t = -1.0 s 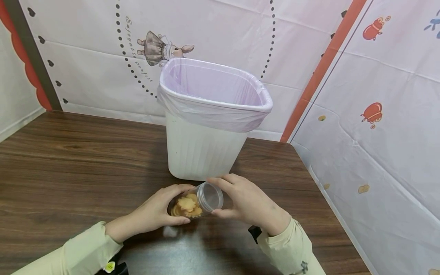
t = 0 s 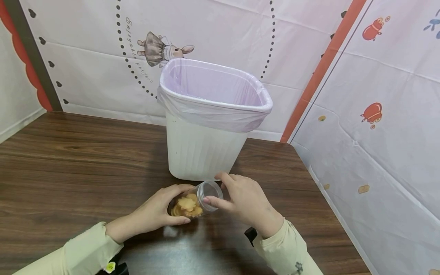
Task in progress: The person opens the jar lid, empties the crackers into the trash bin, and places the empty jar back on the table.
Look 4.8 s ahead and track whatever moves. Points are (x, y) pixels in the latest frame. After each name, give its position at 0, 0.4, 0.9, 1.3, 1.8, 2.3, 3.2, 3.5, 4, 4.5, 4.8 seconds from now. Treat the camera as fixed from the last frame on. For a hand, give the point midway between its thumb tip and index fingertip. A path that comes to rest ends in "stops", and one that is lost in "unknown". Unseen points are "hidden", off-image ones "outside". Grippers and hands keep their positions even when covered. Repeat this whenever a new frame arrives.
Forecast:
right hand: (207, 190) (206, 196) (205, 196) (205, 197) (204, 198) (204, 199) (201, 197) (201, 197) (202, 188) (200, 192) (200, 193)

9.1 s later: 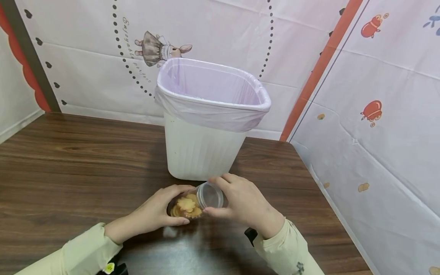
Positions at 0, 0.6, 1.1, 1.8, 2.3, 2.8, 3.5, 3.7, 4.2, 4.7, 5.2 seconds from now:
round clear plastic lid: (210, 196) (211, 197) (211, 197) (212, 196) (214, 193) (219, 189) (229, 182) (230, 181) (232, 180) stops
right hand: (203, 197) (204, 197) (204, 197) (205, 195) (208, 193) (213, 188) (222, 180) stops

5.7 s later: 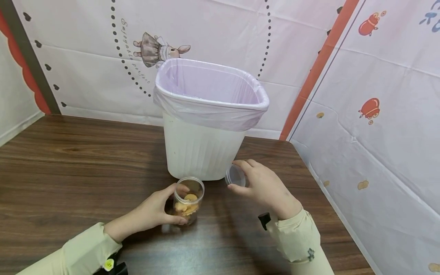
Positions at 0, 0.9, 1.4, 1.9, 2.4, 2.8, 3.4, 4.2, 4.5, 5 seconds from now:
round clear plastic lid: (236, 177) (238, 177) (240, 178) (241, 177) (242, 177) (245, 177) (248, 179) (253, 182) stops
right hand: (228, 176) (231, 177) (233, 177) (234, 176) (236, 177) (239, 176) (243, 178) (247, 180) stops

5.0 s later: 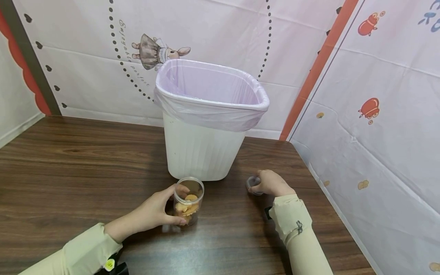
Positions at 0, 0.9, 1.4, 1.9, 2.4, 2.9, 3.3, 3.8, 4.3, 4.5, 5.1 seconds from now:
right hand: (250, 184) (250, 185) (249, 183) (253, 169) (258, 156) (260, 153) (260, 151) (258, 149) (259, 143) (259, 140) (261, 136)

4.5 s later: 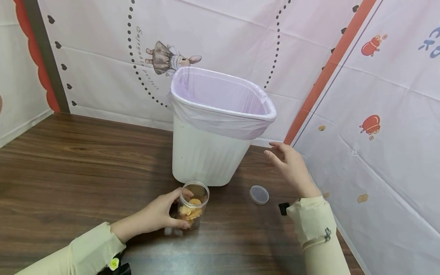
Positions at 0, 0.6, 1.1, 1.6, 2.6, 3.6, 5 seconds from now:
right hand: (265, 148) (267, 144) (270, 140) (272, 132) (278, 118) (271, 96) (262, 97)

